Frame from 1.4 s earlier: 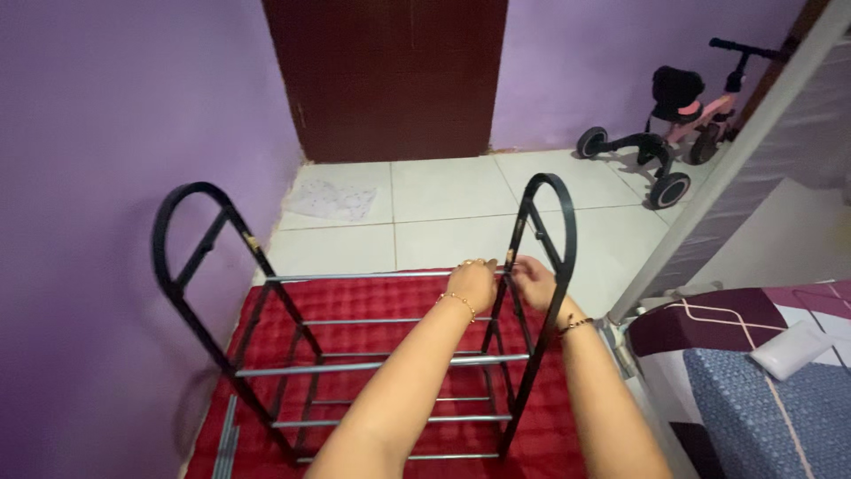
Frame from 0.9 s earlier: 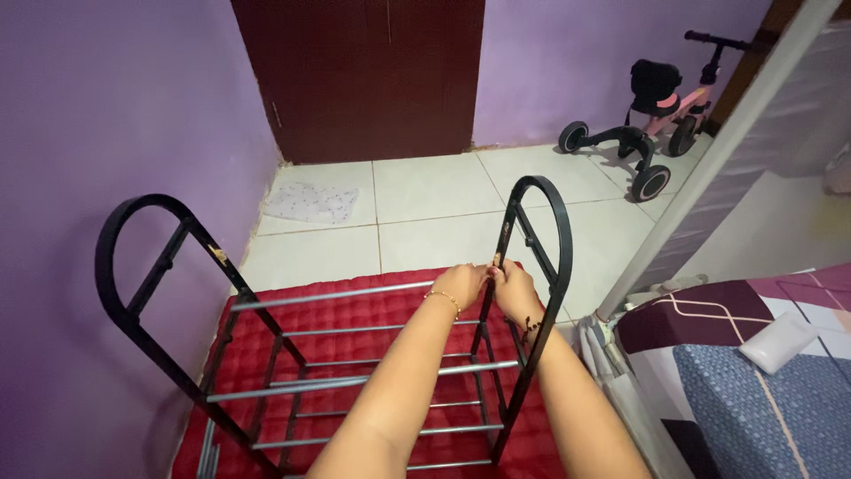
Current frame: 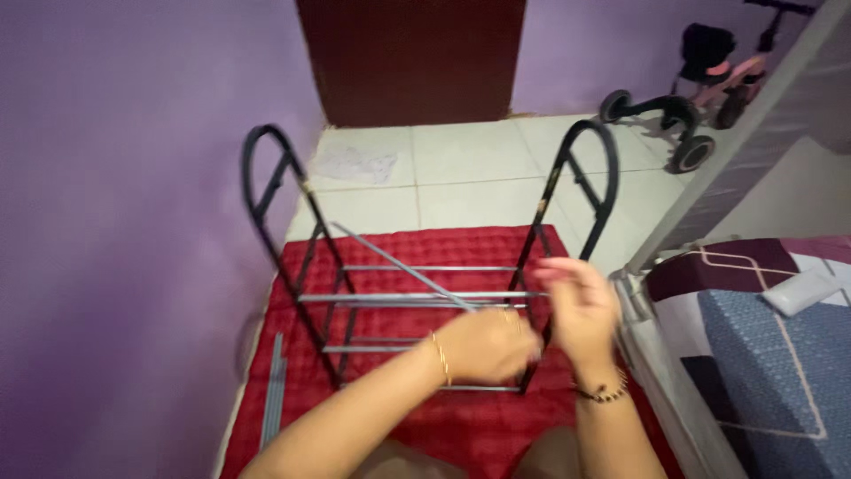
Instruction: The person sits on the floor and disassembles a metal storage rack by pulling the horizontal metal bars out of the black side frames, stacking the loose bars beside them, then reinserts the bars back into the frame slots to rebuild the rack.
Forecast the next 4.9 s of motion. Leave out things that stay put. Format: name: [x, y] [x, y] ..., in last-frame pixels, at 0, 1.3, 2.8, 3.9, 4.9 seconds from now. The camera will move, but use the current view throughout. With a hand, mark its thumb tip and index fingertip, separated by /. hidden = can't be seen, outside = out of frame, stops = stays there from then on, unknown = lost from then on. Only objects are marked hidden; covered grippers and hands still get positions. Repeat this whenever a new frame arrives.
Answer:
black metal rack: [425, 290] [425, 290] [425, 290] [449, 275] [434, 284]
silver metal rod: [432, 285] [276, 419] hidden hidden hidden
silver metal rod: [419, 350] [419, 350] [419, 350] [437, 335] [427, 341]
left hand: [527, 365]/[523, 356] [278, 445]/[271, 430] [332, 354]/[318, 333] [337, 335]/[332, 340] [488, 365]/[489, 341]
right hand: [555, 280]/[552, 266] [281, 470]/[281, 458] [359, 335]/[355, 319] [341, 344]/[345, 338] [554, 346]/[574, 340]

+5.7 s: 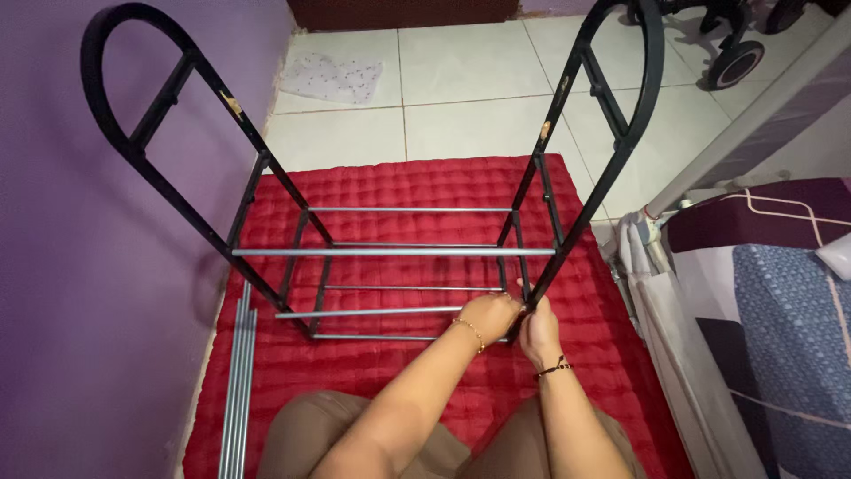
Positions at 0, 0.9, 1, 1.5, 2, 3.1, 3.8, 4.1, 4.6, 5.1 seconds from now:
black metal rack: [402, 239] [401, 240] [403, 239] [401, 239] [399, 239] [404, 239] [453, 208] stops
silver metal rod: [396, 311] [397, 307] [395, 305] [395, 307] [396, 308] [385, 325] [222, 401] [211, 423] [217, 379] [232, 378]
left hand: [514, 312]/[512, 311] [511, 313]/[506, 313] [514, 311]/[506, 313] [518, 311]/[511, 303] [512, 309]/[504, 313] [502, 310]/[492, 315] [264, 330]/[267, 324] [225, 344]/[235, 338] [229, 369]/[228, 365] [254, 384]/[247, 372]
right hand: [536, 288]/[521, 281] [537, 288]/[523, 282] [537, 286]/[523, 280] [535, 285]/[521, 278] [535, 287]/[520, 279] [546, 290]/[533, 283] [283, 388]/[286, 358] [243, 399]/[239, 393] [243, 356]/[239, 361] [255, 352]/[253, 346]

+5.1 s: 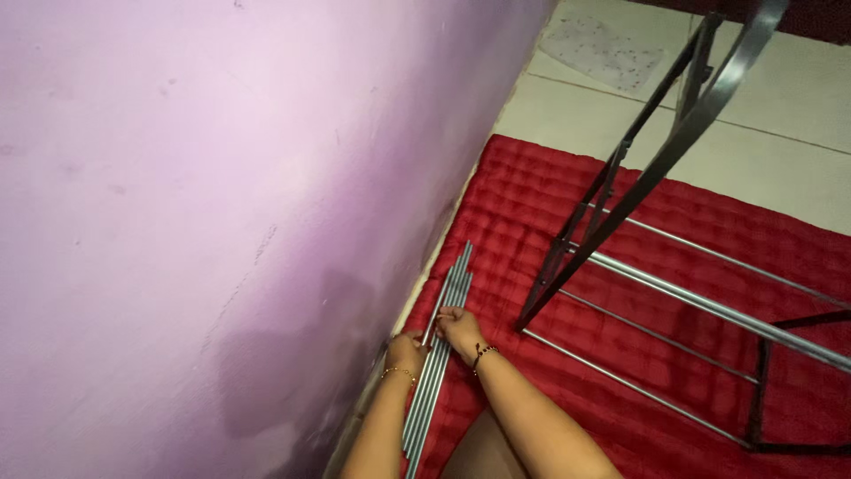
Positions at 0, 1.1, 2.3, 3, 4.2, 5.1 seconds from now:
black metal rack: [705, 279] [716, 305] [708, 304] [749, 320] [797, 316] [798, 298]
silver metal rod: [425, 341] [422, 362] stops
silver metal rod: hidden [715, 333] [723, 328] [817, 376] stops
left hand: [426, 349]/[421, 333] [534, 271]/[540, 275] [528, 269]/[529, 270] [624, 374]/[622, 348] [848, 435]/[812, 353] [722, 362]/[721, 313]
right hand: [440, 321]/[438, 313] [559, 274]/[562, 257] [554, 270]/[557, 260] [824, 454]/outside [836, 475]/outside [648, 375]/[680, 365]

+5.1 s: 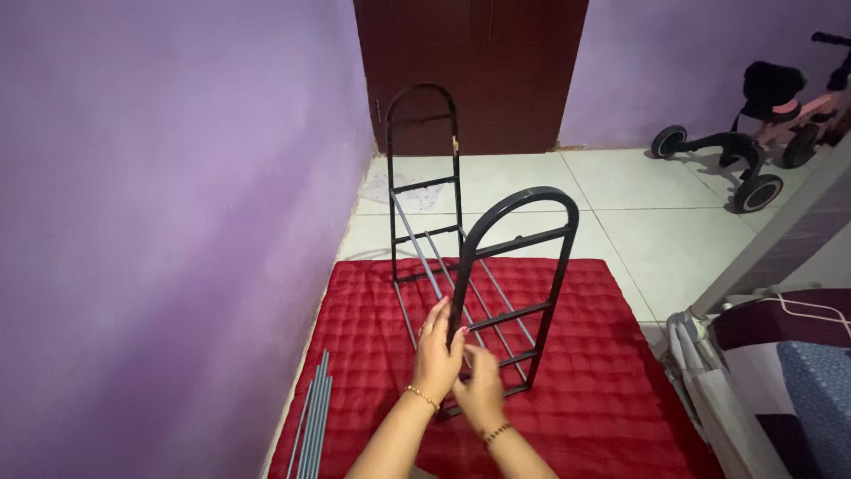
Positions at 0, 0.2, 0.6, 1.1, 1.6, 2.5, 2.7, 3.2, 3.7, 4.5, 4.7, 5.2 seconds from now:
black metal rack: [465, 273] [466, 267] [470, 265] [485, 259] [478, 266] [486, 266] [479, 280] [473, 292] stops
silver metal rod: [463, 305] [463, 305] [463, 305] [463, 305] [463, 305] [469, 286] [477, 287] [441, 329] [363, 367] [331, 410] [349, 415] [351, 415]
left hand: [463, 328]/[450, 299] [457, 339]/[443, 306] [441, 325]/[433, 299] [422, 342]/[386, 303] [403, 355]/[416, 361] [395, 352]/[392, 333] [376, 348]/[377, 349] [332, 364]/[335, 355] [353, 430]/[364, 421] [324, 442]/[330, 434] [340, 438]/[348, 432] [348, 435]/[346, 428]
right hand: [456, 366]/[469, 350] [525, 335]/[566, 321] [543, 316]/[546, 300] [471, 336]/[479, 324] [391, 345]/[396, 332] [395, 332]/[392, 326] [398, 328]/[395, 323] [389, 389]/[373, 384] outside [332, 416]/[326, 406] [349, 418]/[342, 416] [353, 411]/[354, 399]

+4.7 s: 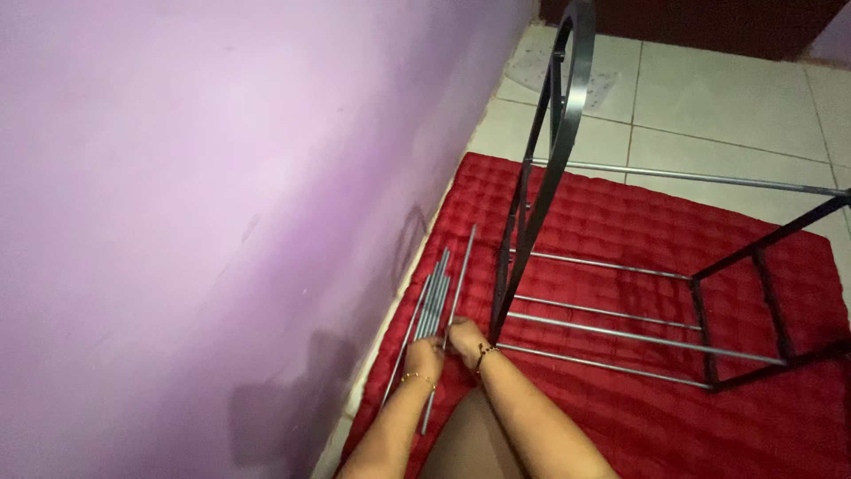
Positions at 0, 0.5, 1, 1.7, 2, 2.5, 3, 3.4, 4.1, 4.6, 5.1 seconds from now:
black metal rack: [658, 259] [658, 259] [669, 263] [658, 267] [658, 267] [667, 263] [637, 252] [604, 245] [598, 244] stops
silver metal rod: [645, 338] [645, 338] [645, 340] [642, 343] [646, 344] [640, 346] [618, 333] [583, 328] [574, 331] [576, 329] [582, 345]
left hand: [435, 347]/[443, 344] [441, 344]/[439, 337] [495, 321]/[494, 296] [493, 312]/[488, 303] [490, 315]/[487, 304] [522, 379]/[511, 373] [728, 371]/[745, 343] [734, 355]/[723, 350] [733, 352]/[724, 356] [728, 358]/[722, 355] [732, 368]/[719, 352]
right hand: [448, 331]/[439, 325] [454, 327]/[455, 313] [513, 317]/[515, 304] [503, 321]/[504, 309] [509, 322]/[510, 310] [533, 340]/[531, 316] [797, 377]/[845, 368] [753, 357]/[763, 342] stops

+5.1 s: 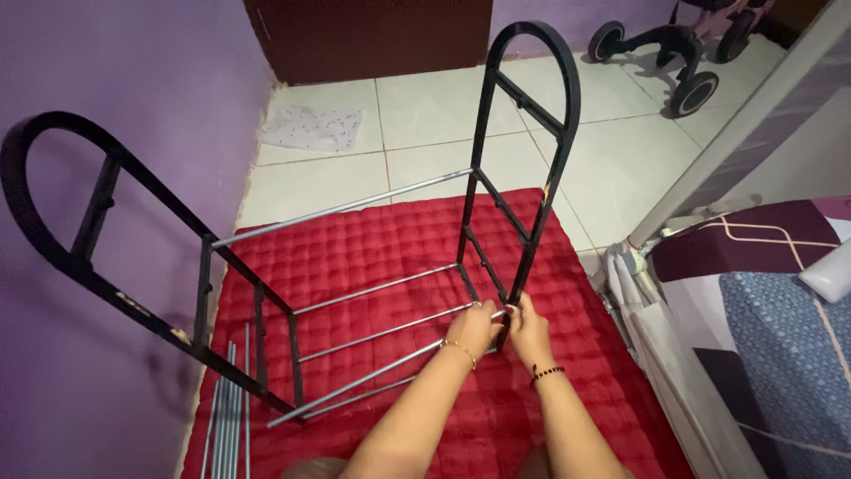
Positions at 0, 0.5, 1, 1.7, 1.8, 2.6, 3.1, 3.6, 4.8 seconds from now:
black metal rack: [362, 273] [367, 272] [374, 270] [374, 270] [374, 270] [374, 270] [374, 270] [386, 265] [371, 254]
silver metal rod: [391, 367] [390, 389] [332, 438] [242, 467] [249, 461] [271, 442] hidden hidden hidden
left hand: [498, 324]/[488, 314] [488, 315]/[485, 321] [363, 364]/[367, 364] outside outside/[253, 472] [257, 454]/[263, 453] [266, 455]/[259, 447] [324, 404]/[307, 396] [289, 382]/[287, 385]
right hand: [510, 305]/[512, 292] [513, 305]/[521, 289] [383, 408]/[384, 382] [244, 454]/[246, 462] [254, 446]/[255, 454] [273, 444]/[276, 436] [345, 408]/[344, 400] [335, 411]/[334, 400] [285, 408]/[294, 402]

